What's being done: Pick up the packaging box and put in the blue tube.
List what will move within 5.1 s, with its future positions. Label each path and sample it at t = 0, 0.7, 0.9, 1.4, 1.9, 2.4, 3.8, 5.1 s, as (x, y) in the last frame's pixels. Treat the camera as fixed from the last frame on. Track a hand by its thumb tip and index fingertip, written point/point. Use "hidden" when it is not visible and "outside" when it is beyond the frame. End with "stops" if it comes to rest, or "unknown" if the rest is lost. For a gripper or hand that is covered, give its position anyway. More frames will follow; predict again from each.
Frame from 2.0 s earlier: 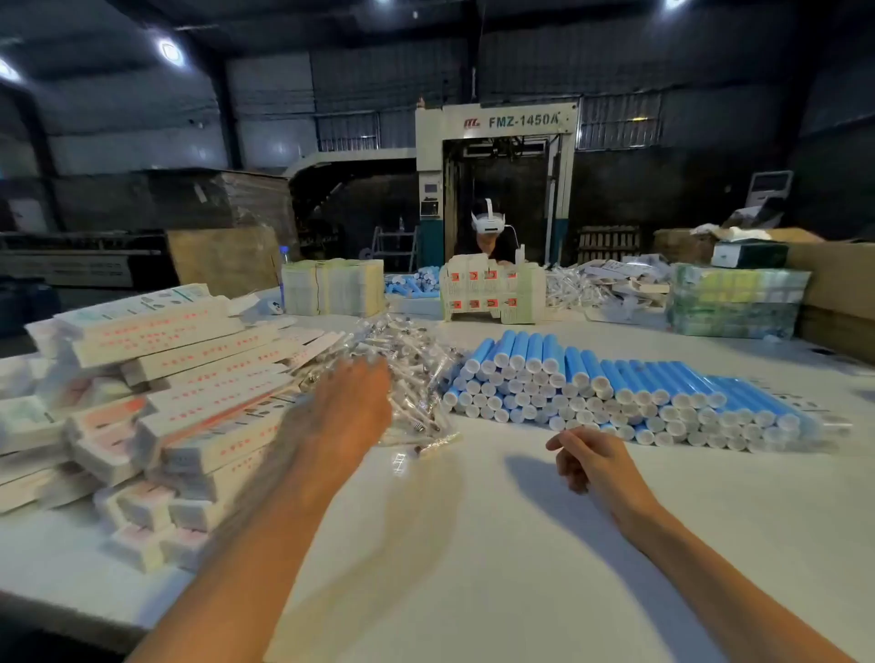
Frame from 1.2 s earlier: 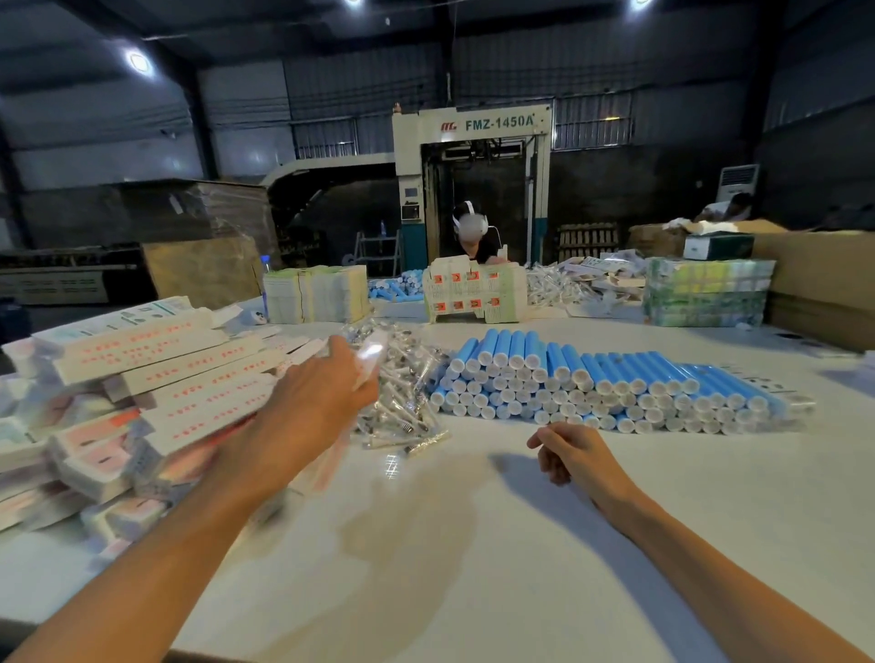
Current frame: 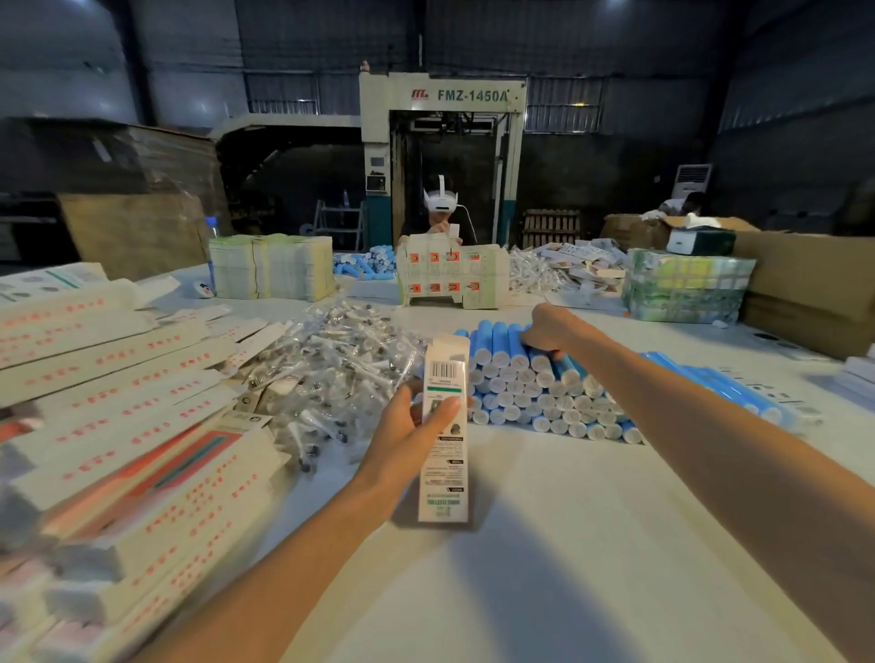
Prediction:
white printed packaging box: (444, 435) (451, 431) (453, 431) (430, 425) (384, 413) (398, 417) (463, 442) (538, 472)
blue tube: (561, 361) (541, 277) (500, 283) (443, 335) hidden hidden hidden hidden
small white part in clear wrapper: hidden hidden hidden hidden (411, 439) (429, 423) hidden hidden
left hand: (455, 406)/(445, 386) (468, 411)/(445, 382) (472, 409)/(448, 383) (448, 386)/(431, 368) (384, 379)/(377, 371) (404, 382)/(394, 369) (486, 415)/(456, 383) (551, 432)/(529, 379)
right hand: (529, 335)/(540, 342) (536, 276)/(535, 282) (496, 286)/(515, 255) (442, 343)/(437, 303) (431, 444)/(413, 434) (444, 432)/(431, 420) (503, 373)/(496, 348) (570, 371)/(563, 369)

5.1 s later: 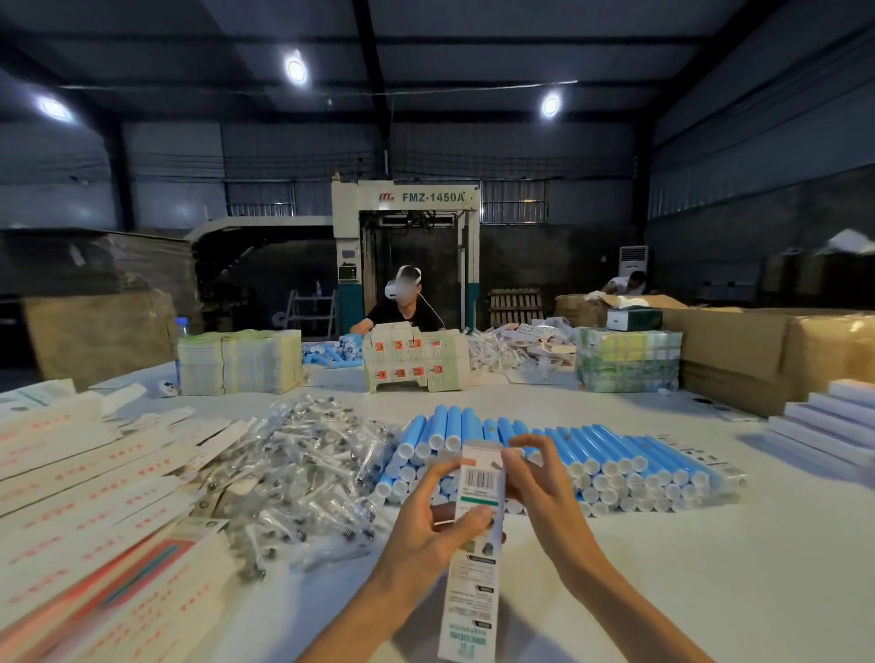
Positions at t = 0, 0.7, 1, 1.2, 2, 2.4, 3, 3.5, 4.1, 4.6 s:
white printed packaging box: (476, 554) (467, 569) (464, 568) (463, 565) (444, 548) (509, 551) outside outside outside hidden
left hand: (493, 513)/(471, 463) (490, 509)/(474, 460) (514, 539)/(466, 459) (503, 539)/(461, 447) (464, 491)/(425, 454) (485, 505)/(465, 462) (544, 621)/(564, 615) (543, 624)/(561, 633) (548, 625)/(568, 632) (405, 543)/(419, 530)
right hand: (504, 453)/(502, 451) (493, 457)/(492, 463) (491, 466)/(488, 469) (489, 464)/(480, 465) (465, 488)/(459, 466) (505, 537)/(490, 517) outside outside (866, 577)/(870, 544) (500, 558)/(497, 564)

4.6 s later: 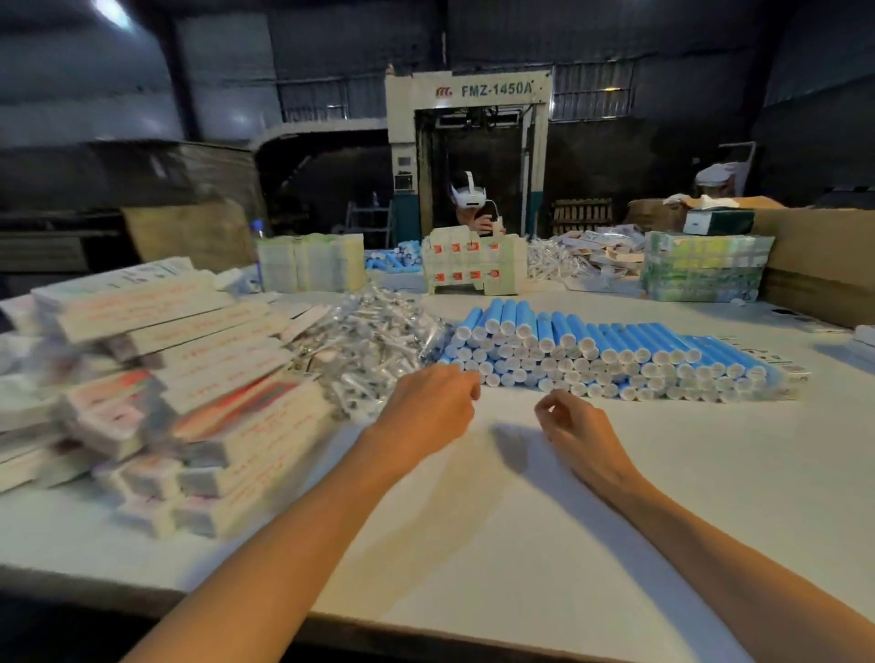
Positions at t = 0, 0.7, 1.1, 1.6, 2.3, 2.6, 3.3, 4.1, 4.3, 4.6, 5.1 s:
white printed packaging box: (256, 421) (265, 406) (448, 365) (482, 384) (490, 390) (497, 392) (498, 397) (396, 378) (409, 377) (468, 381) (498, 394)
blue tube: hidden hidden hidden hidden (583, 275) (561, 264) (531, 290) hidden hidden hidden hidden
small white part in clear wrapper: hidden hidden hidden hidden hidden hidden hidden (440, 389) (450, 380) (541, 336) (515, 319)
left hand: (461, 395)/(473, 388) (299, 394)/(296, 382) (447, 329)/(453, 338) (484, 359)/(480, 357) (496, 367)/(491, 361) (506, 373)/(503, 362) (510, 368)/(507, 360) (385, 350)/(390, 357) (402, 348)/(404, 349) (471, 358)/(460, 352) (506, 377)/(497, 365)
right hand: (543, 417)/(540, 421) (544, 423)/(532, 426) (545, 419)/(531, 421) (591, 308)/(600, 313) (579, 285)/(580, 284) (558, 252)/(562, 243) (519, 286)/(542, 235) (455, 395)/(448, 389) (470, 384)/(461, 378) (546, 330)/(535, 324) (515, 297)/(502, 302)

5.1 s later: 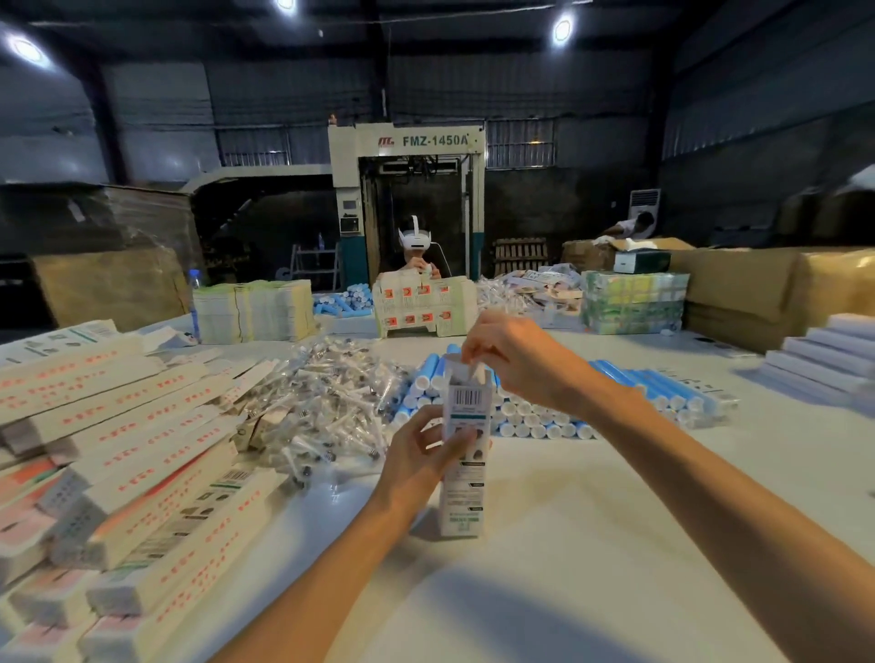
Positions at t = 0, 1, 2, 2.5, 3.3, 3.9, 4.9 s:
white printed packaging box: (465, 450) (462, 450) (462, 455) (461, 458) (459, 462) (447, 457) outside
left hand: (472, 432)/(461, 419) (470, 423)/(451, 372) (476, 423)/(453, 377) (498, 454)/(446, 377) (488, 458)/(448, 378) (471, 445)/(430, 382) (523, 515)/(546, 512)
right hand: (475, 349)/(463, 355) (474, 418)/(475, 382) (476, 366)/(475, 371) (468, 376)/(468, 375) (476, 384)/(465, 381) (462, 415)/(461, 378) outside

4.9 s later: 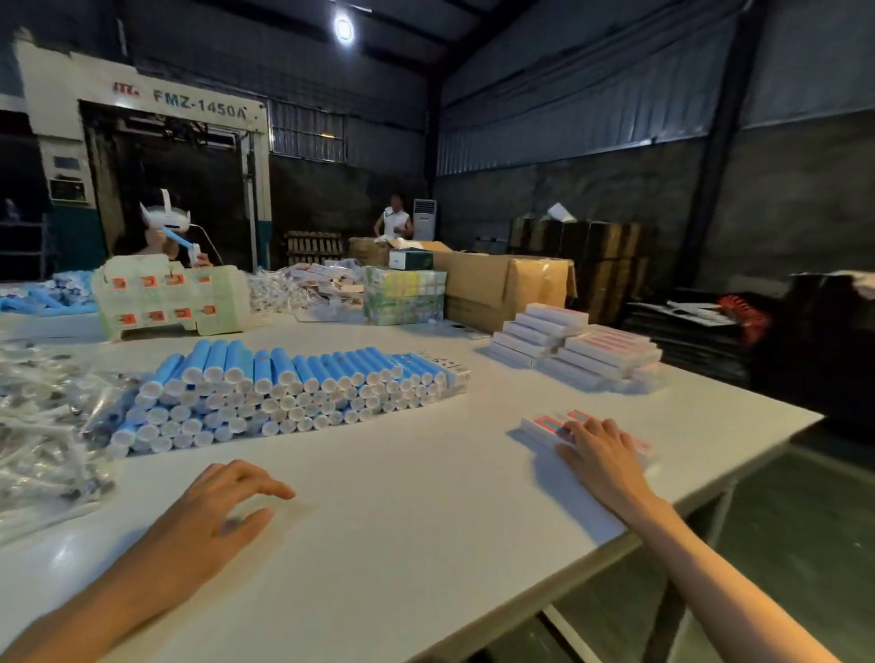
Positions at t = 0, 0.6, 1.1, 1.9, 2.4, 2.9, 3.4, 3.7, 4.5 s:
white printed packaging box: outside outside outside outside (128, 472) (123, 485) (155, 464) stops
blue tube: hidden hidden hidden hidden hidden (280, 363) (284, 337) (246, 293) (187, 344)
left hand: (271, 511)/(295, 501) (265, 521)/(294, 505) (184, 476)/(207, 460) outside (177, 395)/(162, 408) (118, 409)/(139, 426) (166, 440)/(164, 419) (189, 437)/(169, 408) (193, 423)/(176, 397)
right hand: (562, 445)/(566, 432) (587, 446)/(592, 430) (301, 442)/(291, 436) (271, 483)/(251, 492) (286, 385)/(273, 381) (279, 359)/(287, 357) (283, 315)/(272, 339) (245, 273)/(239, 275) (166, 343)/(179, 302)

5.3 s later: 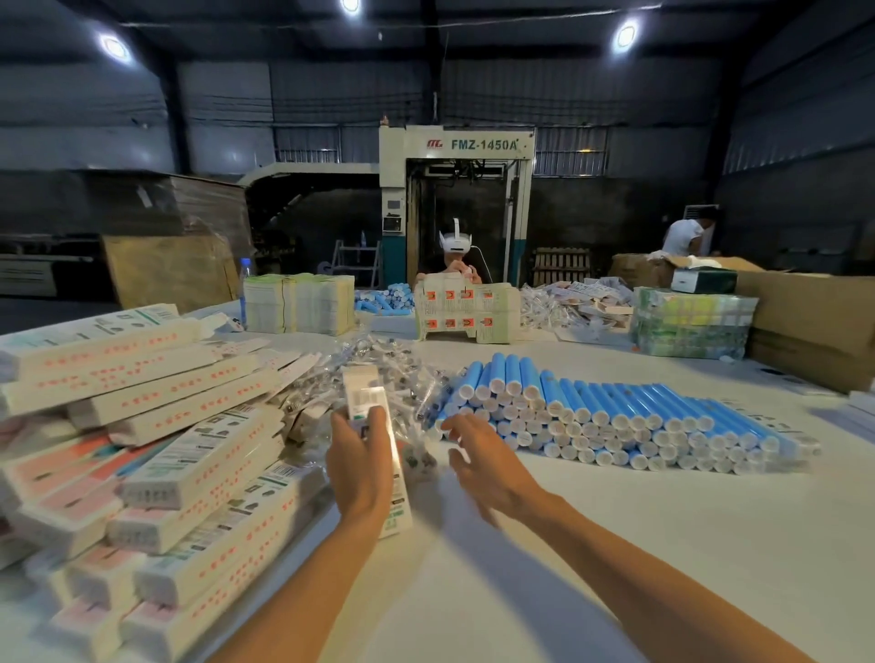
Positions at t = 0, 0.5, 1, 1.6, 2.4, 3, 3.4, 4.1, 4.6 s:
white printed packaging box: (377, 454) (369, 449) (418, 453) (509, 486) (506, 483) (507, 480) (510, 482) (508, 488) (508, 492)
small white part in clear wrapper: hidden (427, 443) (482, 456) (597, 343) hidden hidden hidden hidden hidden
left hand: (373, 409)/(372, 418) (366, 403)/(362, 414) (418, 417)/(418, 405) (530, 457)/(505, 433) (521, 451)/(502, 426) (518, 444)/(500, 394) (522, 446)/(509, 399) (523, 447)/(489, 394) (523, 445)/(503, 394)
right hand: (453, 447)/(442, 425) (435, 443)/(432, 426) (485, 465)/(483, 445) (597, 337)/(610, 296) (509, 391)/(499, 390) (521, 433)/(517, 410) (532, 383)/(531, 371) (521, 397)/(513, 395) (525, 418)/(517, 399)

